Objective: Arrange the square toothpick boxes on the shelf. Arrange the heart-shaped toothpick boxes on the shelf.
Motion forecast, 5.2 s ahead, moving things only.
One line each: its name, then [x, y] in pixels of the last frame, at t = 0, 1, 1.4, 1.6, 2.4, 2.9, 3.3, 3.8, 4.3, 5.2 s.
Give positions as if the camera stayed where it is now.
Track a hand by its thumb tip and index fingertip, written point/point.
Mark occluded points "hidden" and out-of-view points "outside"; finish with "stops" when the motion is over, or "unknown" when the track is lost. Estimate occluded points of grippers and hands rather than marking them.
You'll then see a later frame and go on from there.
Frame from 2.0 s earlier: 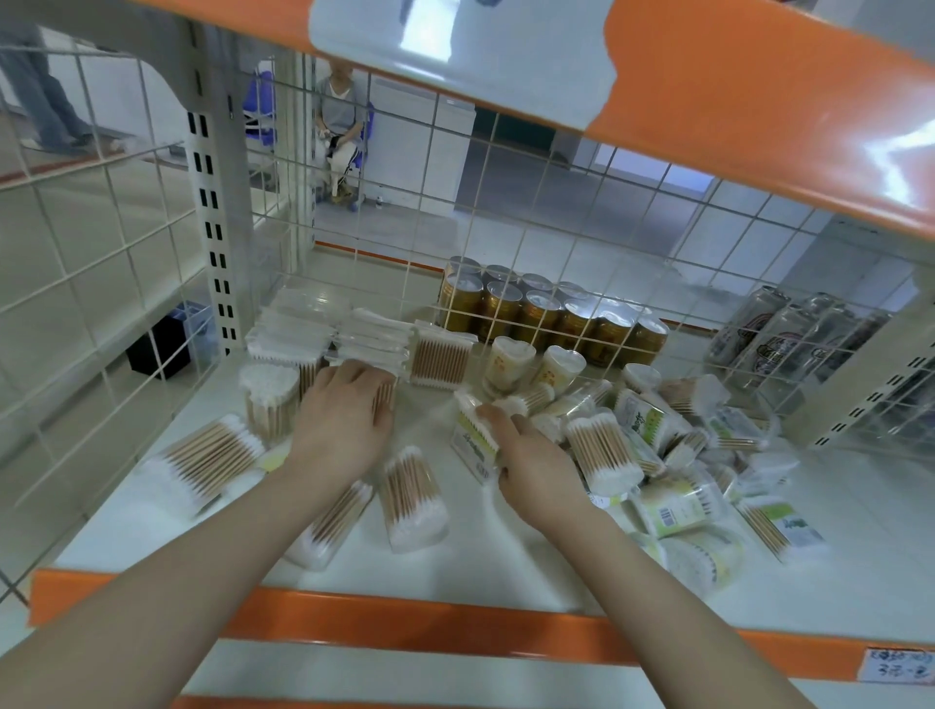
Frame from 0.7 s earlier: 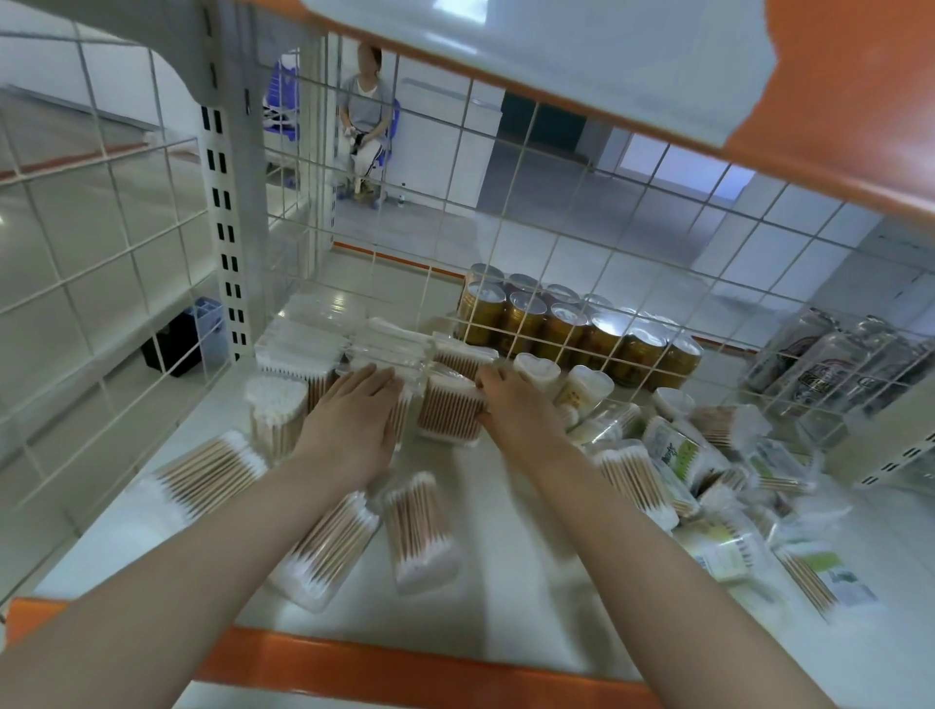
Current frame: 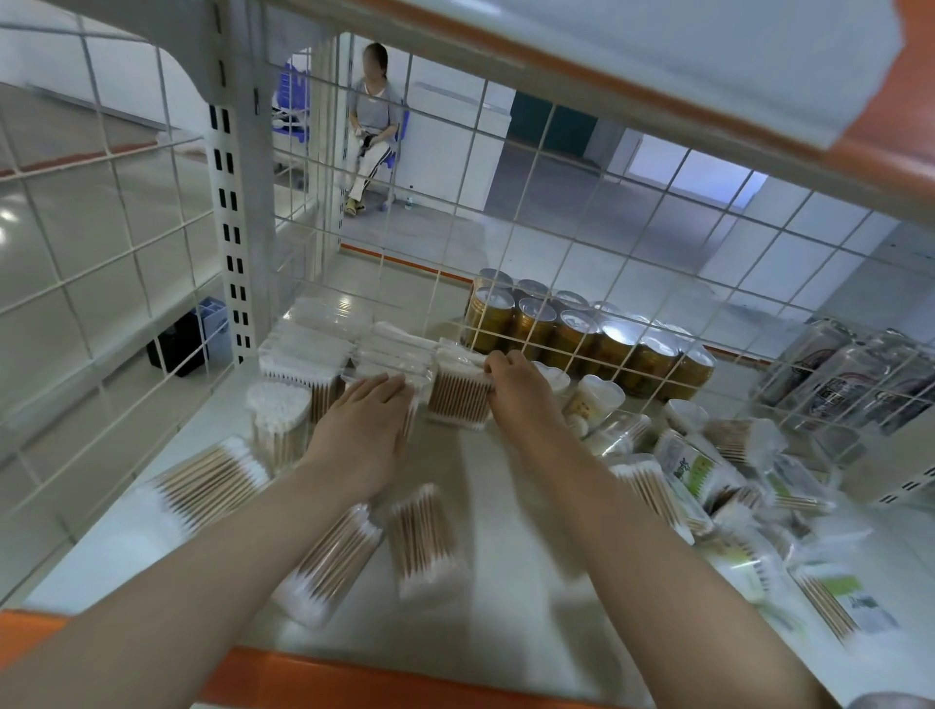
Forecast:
heart-shaped toothpick box: [653, 497] [653, 497] [653, 497] [653, 497] [653, 497] [653, 497] [653, 497] [650, 513] stops
left hand: [395, 420]/[400, 396] [397, 444]/[408, 410] [417, 445]/[424, 441] [452, 456]/[458, 435] [601, 564]/[604, 530] [616, 559]/[624, 520] [632, 542]/[626, 483] [574, 507]/[582, 461] [538, 481]/[545, 448] [481, 428]/[489, 410]
right hand: [483, 386]/[483, 364] [486, 379]/[494, 354] [503, 394]/[501, 374] [522, 411]/[513, 392] [735, 532]/[721, 500] [792, 585]/[781, 549] [754, 542]/[740, 507] [647, 533]/[655, 470] [636, 486]/[636, 440] [544, 390]/[545, 388]

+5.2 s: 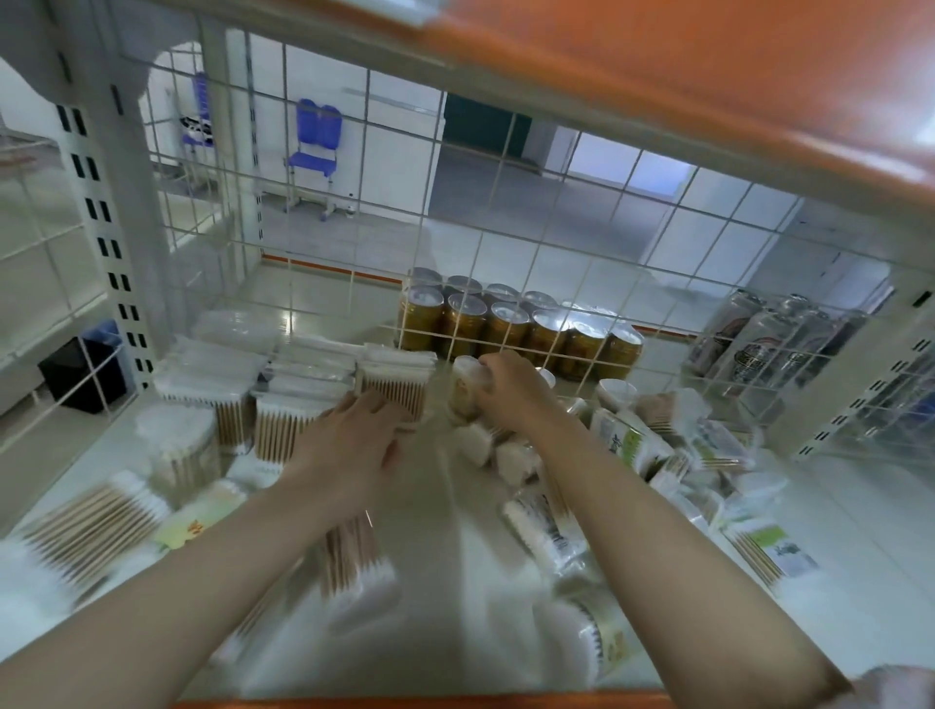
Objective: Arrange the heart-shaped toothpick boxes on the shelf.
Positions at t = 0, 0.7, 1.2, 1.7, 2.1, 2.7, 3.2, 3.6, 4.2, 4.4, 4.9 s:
heart-shaped toothpick box: [469, 384] [460, 385] [445, 402] [453, 419] [452, 421] [454, 423] [475, 375] [460, 383] stops
left hand: [405, 429]/[416, 409] [409, 440]/[420, 417] [451, 443]/[421, 397] [474, 450]/[433, 437] [476, 455]/[432, 423] [471, 458]/[424, 410] [423, 437]/[425, 411] [417, 443]/[423, 426] [421, 444]/[427, 429] stops
right hand: [475, 383]/[477, 382] [453, 389]/[467, 350] [463, 375]/[455, 371] [468, 368]/[457, 390] [474, 366]/[453, 375] [471, 387]/[463, 377] [475, 354]/[484, 330] [457, 376]/[463, 346] [463, 379]/[465, 356] [459, 379]/[461, 359] [474, 384]/[468, 369]

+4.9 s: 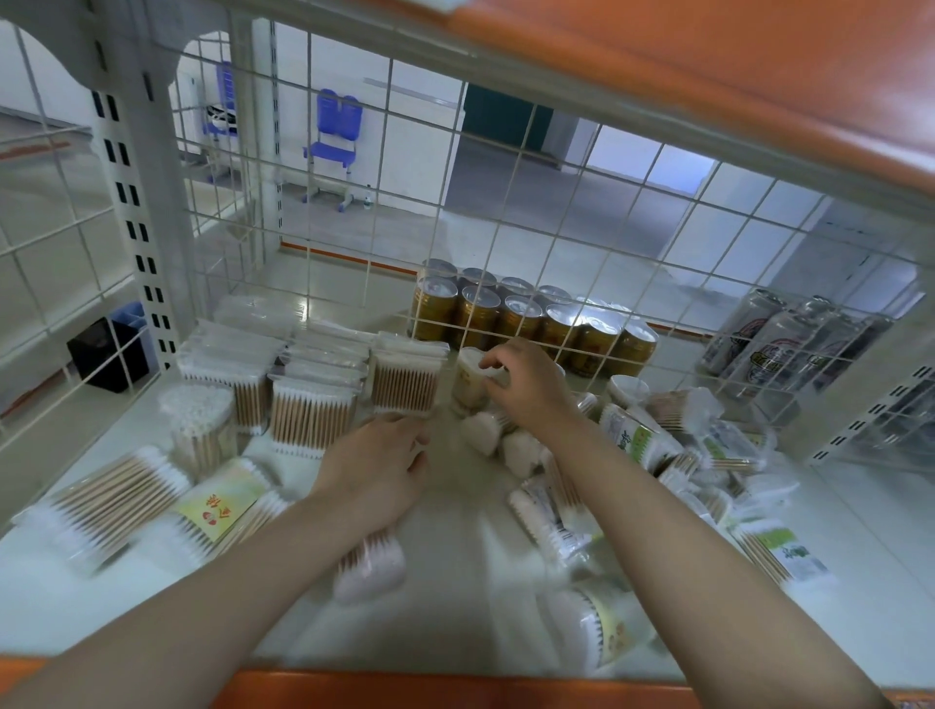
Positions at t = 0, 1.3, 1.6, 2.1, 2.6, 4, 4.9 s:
heart-shaped toothpick box: [485, 430] [454, 445] [440, 438] [452, 449] [462, 451] [449, 444] [471, 434]
left hand: [428, 435]/[436, 422] [405, 451]/[412, 439] [388, 444]/[395, 431] [381, 448]/[390, 433] [389, 452]/[396, 430] [472, 473]/[441, 443] [452, 464]/[428, 418]
right hand: [484, 374]/[479, 360] [470, 438]/[436, 413] [445, 445]/[424, 388] [446, 436]/[448, 391] [447, 430]/[455, 390] [471, 384]/[452, 374] [470, 400]/[471, 373]

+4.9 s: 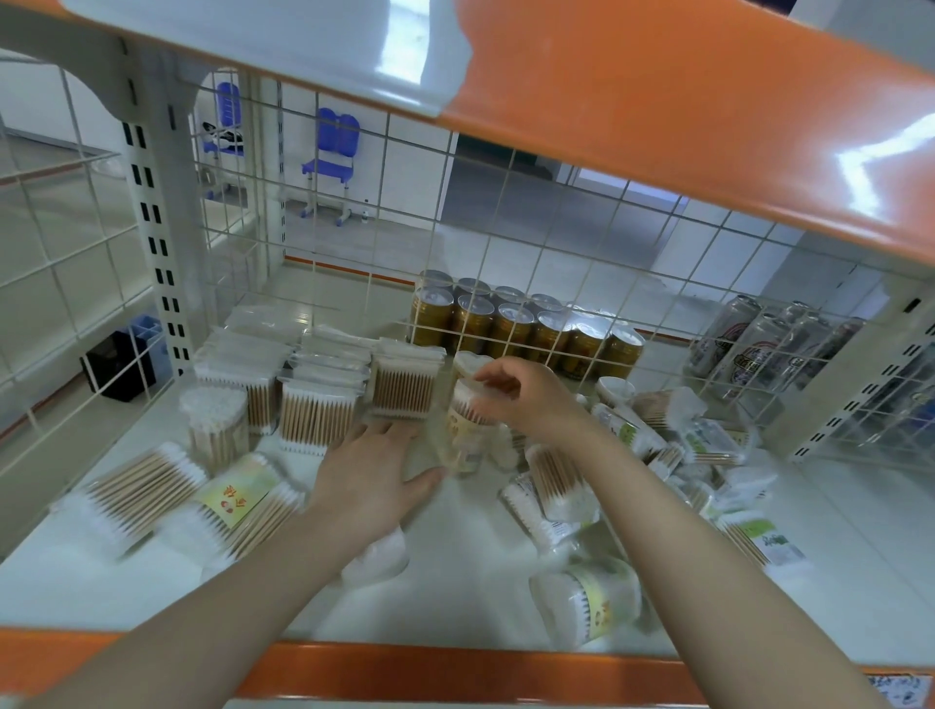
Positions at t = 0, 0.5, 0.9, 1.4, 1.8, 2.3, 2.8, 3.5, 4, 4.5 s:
heart-shaped toothpick box: [466, 425] [461, 422] [459, 417] [465, 411] [466, 411] [476, 405] stops
heart-shaped toothpick box: [560, 482] [560, 482] [560, 482] [560, 482] [560, 482] [560, 482] [564, 484] [570, 488] [561, 495] [508, 479]
left hand: [450, 457]/[427, 416] [417, 446]/[416, 428] [413, 447]/[417, 429] [412, 445]/[417, 431] [413, 447]/[417, 435] [455, 472]/[458, 440] [481, 502]/[484, 470] [466, 506]/[476, 477] [491, 509]/[479, 454] [507, 506]/[481, 431]
right hand: [466, 398]/[467, 374] [450, 416]/[457, 387] [465, 411]/[460, 385] [479, 397]/[471, 378] [478, 402]/[471, 374] [537, 413]/[537, 389] [545, 475]/[564, 421] [559, 503]/[584, 438] [574, 444]/[579, 412] [524, 411]/[520, 415]

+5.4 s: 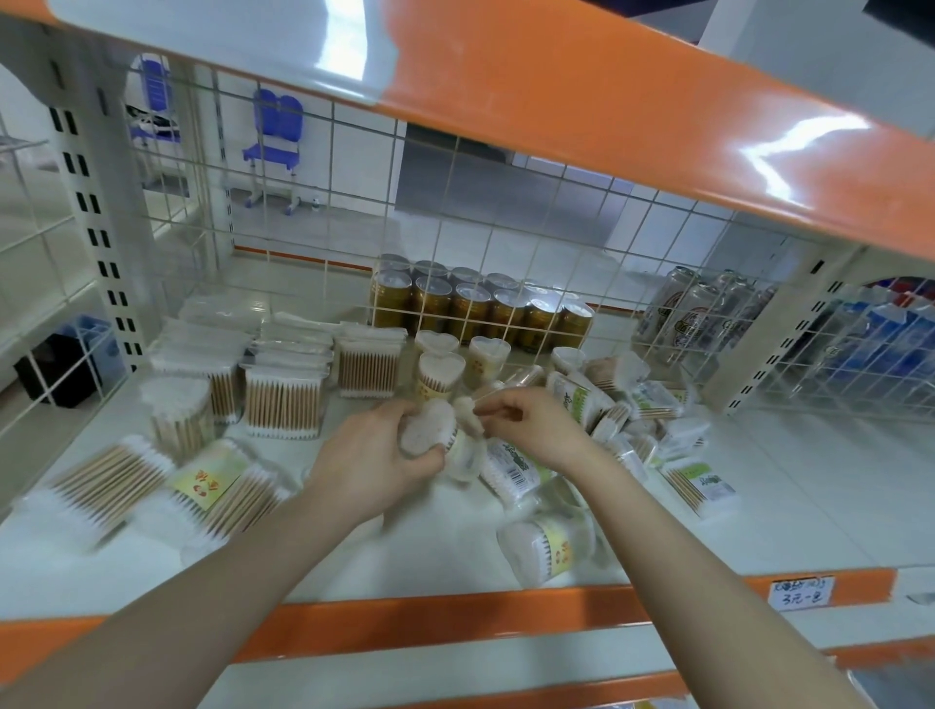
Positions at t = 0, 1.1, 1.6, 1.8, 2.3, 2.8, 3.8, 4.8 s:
heart-shaped toothpick box: [444, 439] [425, 442] [420, 438] [417, 438] [413, 437] [409, 437] [431, 412] [440, 408]
left hand: [454, 438]/[424, 393] [429, 382]/[419, 409] [432, 382]/[407, 407] [430, 382]/[406, 404] [434, 427]/[412, 386] [401, 418]/[388, 376] [369, 413]/[373, 403] [397, 410]/[403, 392]
right hand: [484, 418]/[470, 407] [446, 481]/[441, 412] [445, 478]/[434, 409] [441, 474]/[431, 408] [467, 439]/[456, 401] [457, 428]/[444, 395] [434, 409]/[429, 372] [490, 361]/[484, 339]

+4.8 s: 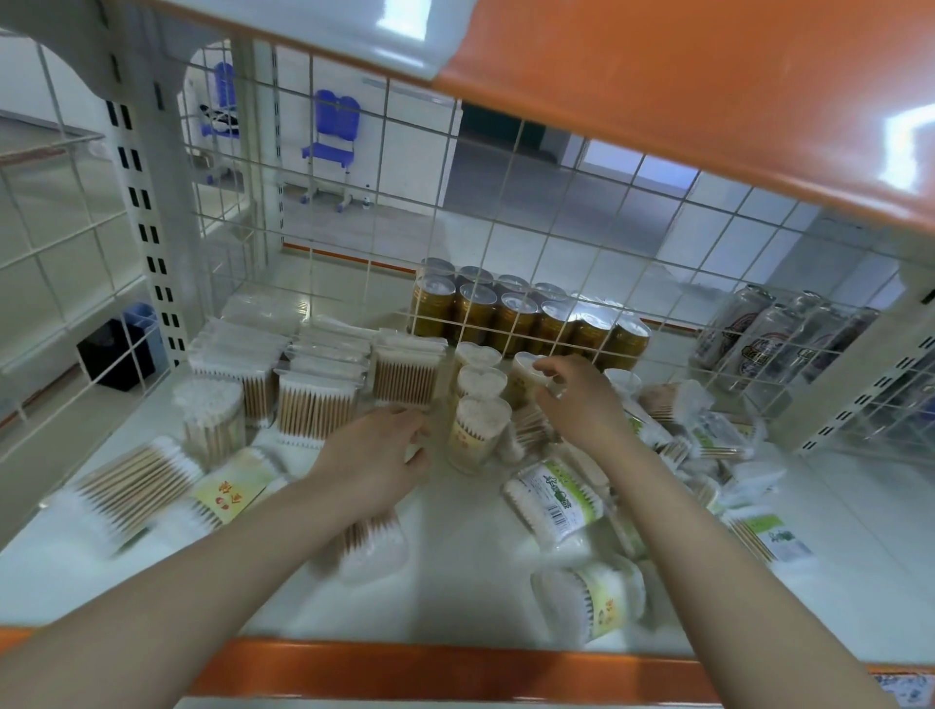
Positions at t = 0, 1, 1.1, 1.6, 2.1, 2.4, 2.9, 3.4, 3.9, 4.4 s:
heart-shaped toothpick box: [527, 377] [527, 377] [526, 377] [536, 383] [553, 377] [553, 399] [528, 442] [507, 458] [497, 463] [485, 470]
left hand: [431, 431]/[439, 411] [441, 434]/[446, 415] [442, 436]/[448, 418] [442, 443]/[447, 429] [457, 446]/[457, 420] [471, 473]/[464, 424] [530, 503]/[488, 428] [512, 500]/[481, 467] [494, 505]/[473, 480] [495, 519]/[452, 458]
right hand: [534, 382]/[529, 357] [531, 377]/[536, 364] [530, 376]/[536, 369] [526, 386]/[544, 368] [565, 385]/[574, 347] [574, 391]/[579, 356] [557, 408]/[545, 383] [535, 401]/[521, 401] [533, 400]/[514, 401] [534, 418]/[505, 410]

